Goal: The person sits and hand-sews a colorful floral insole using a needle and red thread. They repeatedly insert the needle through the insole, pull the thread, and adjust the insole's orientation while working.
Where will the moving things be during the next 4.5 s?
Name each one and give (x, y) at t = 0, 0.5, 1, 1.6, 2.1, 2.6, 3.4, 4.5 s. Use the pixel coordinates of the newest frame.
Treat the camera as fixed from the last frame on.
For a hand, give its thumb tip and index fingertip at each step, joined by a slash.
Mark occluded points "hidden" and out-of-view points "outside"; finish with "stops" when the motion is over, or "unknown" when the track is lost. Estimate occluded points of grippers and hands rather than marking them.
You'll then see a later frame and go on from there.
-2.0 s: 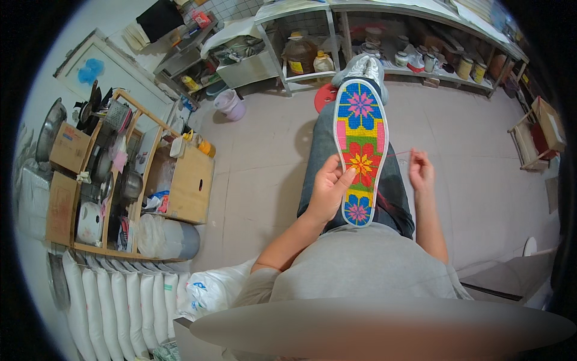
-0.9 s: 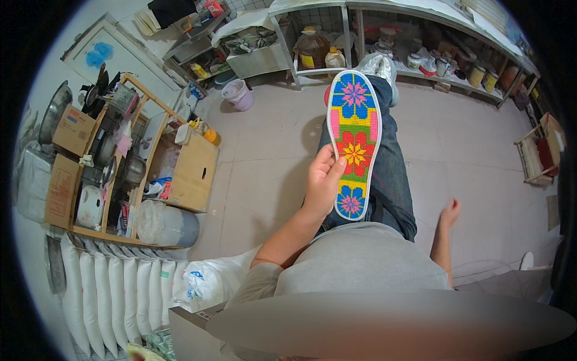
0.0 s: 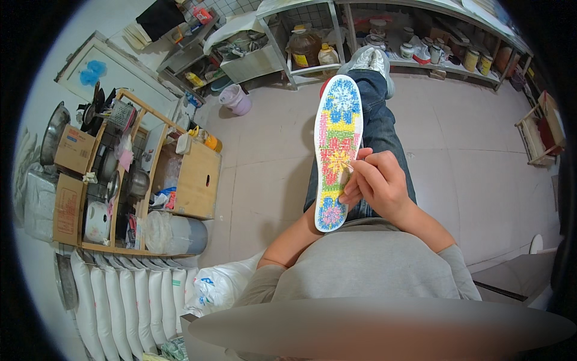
colorful floral embroidered insole: (337, 153) (345, 154) (361, 148) (365, 149) (316, 142) (306, 141) (350, 151) (349, 153)
sewing needle with red thread: (347, 165) (351, 164) (357, 160) (365, 157) (504, 165) (497, 155) (359, 161) (352, 158)
left hand: (338, 157)/(370, 151) (342, 157)/(359, 147) (364, 170)/(357, 148) (364, 171)/(365, 155) (317, 151)/(319, 144) (297, 149)/(292, 139) (337, 164)/(338, 151) (341, 165)/(337, 152)
right hand: (357, 177)/(357, 162) (361, 170)/(360, 163) (365, 164)/(357, 155) (370, 164)/(370, 161) (539, 201)/(534, 204) (509, 160)/(509, 157) (363, 168)/(363, 160) (360, 172)/(356, 158)

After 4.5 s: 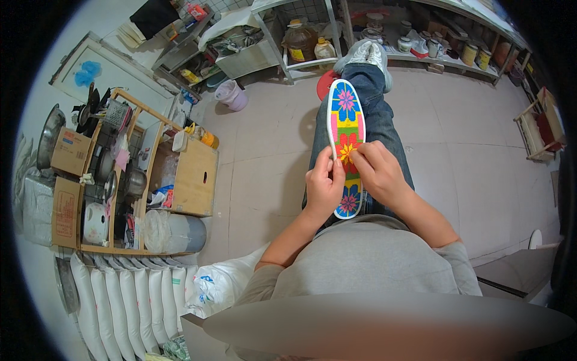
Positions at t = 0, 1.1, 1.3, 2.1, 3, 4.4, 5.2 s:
colorful floral embroidered insole: (347, 148) (355, 148) (355, 148) (353, 147) (380, 154) (356, 143) (286, 139)
sewing needle with red thread: (351, 153) (361, 155) (362, 155) (355, 156) hidden hidden (366, 169)
left hand: (339, 160)/(335, 147) (343, 163)/(343, 149) (344, 162)/(343, 148) (344, 161)/(343, 147) (359, 161)/(364, 156) (341, 151)/(345, 147) (277, 146)/(284, 133)
right hand: (358, 168)/(355, 154) (367, 158)/(370, 156) (367, 159)/(370, 157) (360, 162)/(360, 156) (382, 158)/(366, 147) (454, 155)/(450, 155) (386, 181)/(381, 184)

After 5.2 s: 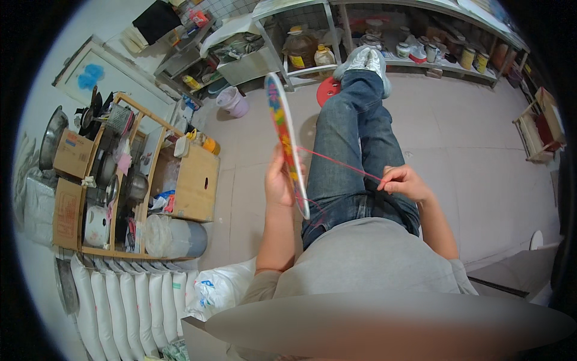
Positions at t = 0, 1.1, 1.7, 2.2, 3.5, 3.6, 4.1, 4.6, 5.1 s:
colorful floral embroidered insole: (287, 144) (329, 153) (349, 151) (355, 158) (303, 154) (313, 154) (324, 156) (332, 158) (362, 154)
sewing needle with red thread: (365, 173) (388, 145) (351, 153) (361, 153) (389, 149) (350, 162) (338, 165) (341, 165) (350, 163)
left hand: (278, 151)/(285, 139) (324, 160)/(330, 152) (338, 158)/(334, 141) (350, 166)/(352, 153) (298, 154)/(332, 139) (308, 153)/(343, 140) (321, 155)/(354, 148) (334, 156)/(346, 146) (361, 172)/(345, 141)
right hand: (384, 185)/(380, 188) (416, 143)/(418, 142) (363, 167)/(358, 155) (368, 152)/(367, 155) (400, 160)/(398, 152) (364, 170)/(360, 163) (349, 176)/(348, 164) (353, 174)/(350, 166) (360, 162)/(353, 153)

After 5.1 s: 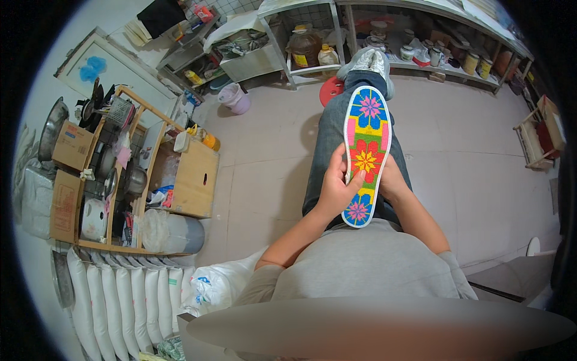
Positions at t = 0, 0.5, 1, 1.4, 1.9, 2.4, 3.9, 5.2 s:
colorful floral embroidered insole: (365, 155) (362, 154) (343, 148) (249, 145) (335, 143) (352, 149) (368, 162) (268, 141)
sewing needle with red thread: (353, 163) (362, 161) (371, 159) (506, 166) (370, 155) (361, 159) hidden hidden
left hand: (363, 172)/(349, 141) (359, 168)/(360, 153) (343, 157)/(345, 151) (253, 148)/(253, 145) (336, 156)/(336, 146) (351, 165)/(353, 152) (356, 171)/(354, 165) (266, 147)/(283, 131)
right hand: (362, 163)/(356, 153) (373, 149)/(369, 145) (396, 164)/(398, 163) (527, 171)/(524, 169) (386, 162)/(387, 155) (366, 164)/(367, 158) (366, 164)/(356, 158) (483, 155)/(481, 154)

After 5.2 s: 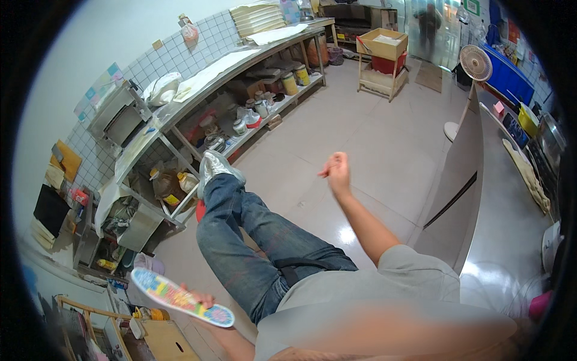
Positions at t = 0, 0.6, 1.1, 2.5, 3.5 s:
colorful floral embroidered insole: (181, 298) (233, 248) (224, 254) (242, 165) (241, 115)
sewing needle with red thread: hidden (245, 250) (236, 258) hidden (377, 114)
left hand: (184, 303)/(184, 284) (236, 250)/(254, 235) (227, 257)/(246, 240) (241, 174)/(236, 169) (238, 120)/(241, 119)
right hand: (332, 156)/(330, 156) (255, 252)/(251, 247) (246, 260)/(241, 256) (246, 174)/(243, 170) (472, 129)/(454, 146)

